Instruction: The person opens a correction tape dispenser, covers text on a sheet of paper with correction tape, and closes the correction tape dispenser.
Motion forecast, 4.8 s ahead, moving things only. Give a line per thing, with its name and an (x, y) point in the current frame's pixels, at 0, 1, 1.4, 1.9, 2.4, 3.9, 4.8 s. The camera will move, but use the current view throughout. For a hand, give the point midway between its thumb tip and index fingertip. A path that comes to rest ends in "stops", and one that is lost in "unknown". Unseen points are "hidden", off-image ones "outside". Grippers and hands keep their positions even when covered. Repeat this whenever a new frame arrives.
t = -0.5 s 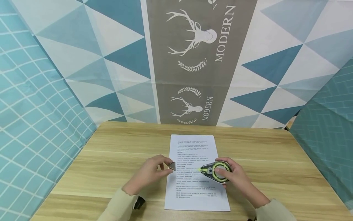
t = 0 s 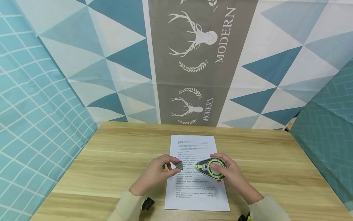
black and green correction tape dispenser: (211, 168) (205, 165) (205, 165) (205, 165) (204, 165) (204, 168) (203, 172)
small gray dispenser cap: (180, 165) (182, 166) (183, 166) (183, 166) (185, 166) (187, 168) (186, 171)
left hand: (177, 169) (180, 170) (181, 170) (182, 170) (183, 170) (186, 172) (185, 174)
right hand: (208, 162) (202, 159) (201, 159) (202, 159) (200, 160) (200, 162) (201, 165)

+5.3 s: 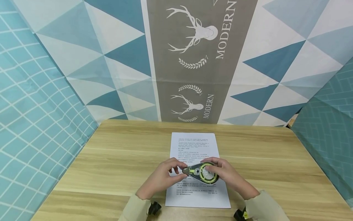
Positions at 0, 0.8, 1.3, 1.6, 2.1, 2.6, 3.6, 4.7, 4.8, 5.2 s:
black and green correction tape dispenser: (203, 173) (205, 172) (211, 169) (214, 168) (222, 164) (233, 158) (248, 154) stops
small gray dispenser cap: (186, 171) (187, 169) (195, 164) (198, 162) (207, 156) (221, 146) (242, 142) stops
right hand: (200, 166) (202, 166) (210, 164) (213, 162) (222, 158) (235, 154) (253, 152) stops

